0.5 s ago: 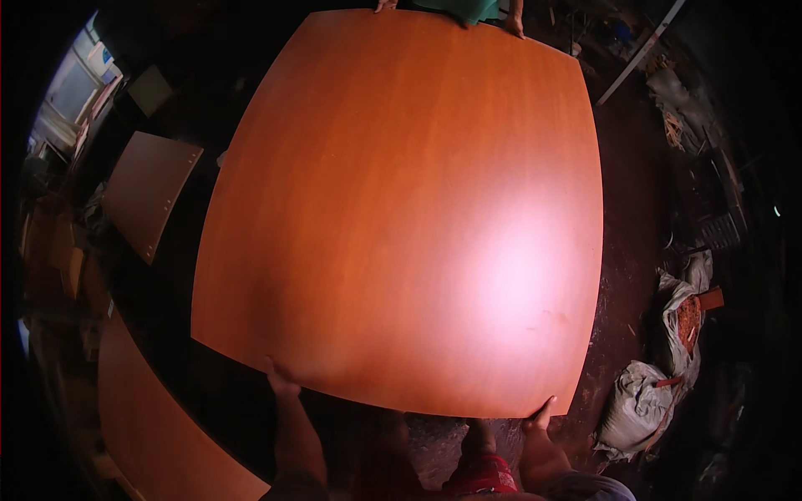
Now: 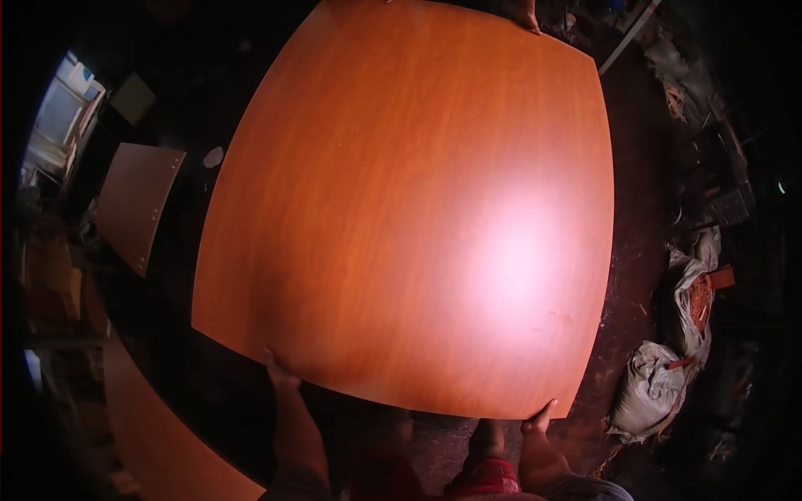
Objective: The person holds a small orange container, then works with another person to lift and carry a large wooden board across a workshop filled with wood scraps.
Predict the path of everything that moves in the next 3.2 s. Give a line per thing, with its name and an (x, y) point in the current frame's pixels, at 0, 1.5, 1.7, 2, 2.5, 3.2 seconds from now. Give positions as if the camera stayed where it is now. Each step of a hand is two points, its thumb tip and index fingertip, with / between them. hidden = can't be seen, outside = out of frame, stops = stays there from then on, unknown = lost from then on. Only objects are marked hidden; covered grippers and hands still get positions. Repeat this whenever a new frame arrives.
left hand: (263, 346)/(277, 341) (433, 418)/(419, 398) (440, 450)/(428, 432) (499, 468)/(492, 456) (574, 487)/(575, 472) (606, 468)/(604, 457)
right hand: (558, 396)/(544, 389) (576, 452)/(577, 456) (582, 479)/(583, 480) (584, 493)/(582, 499) outside outside

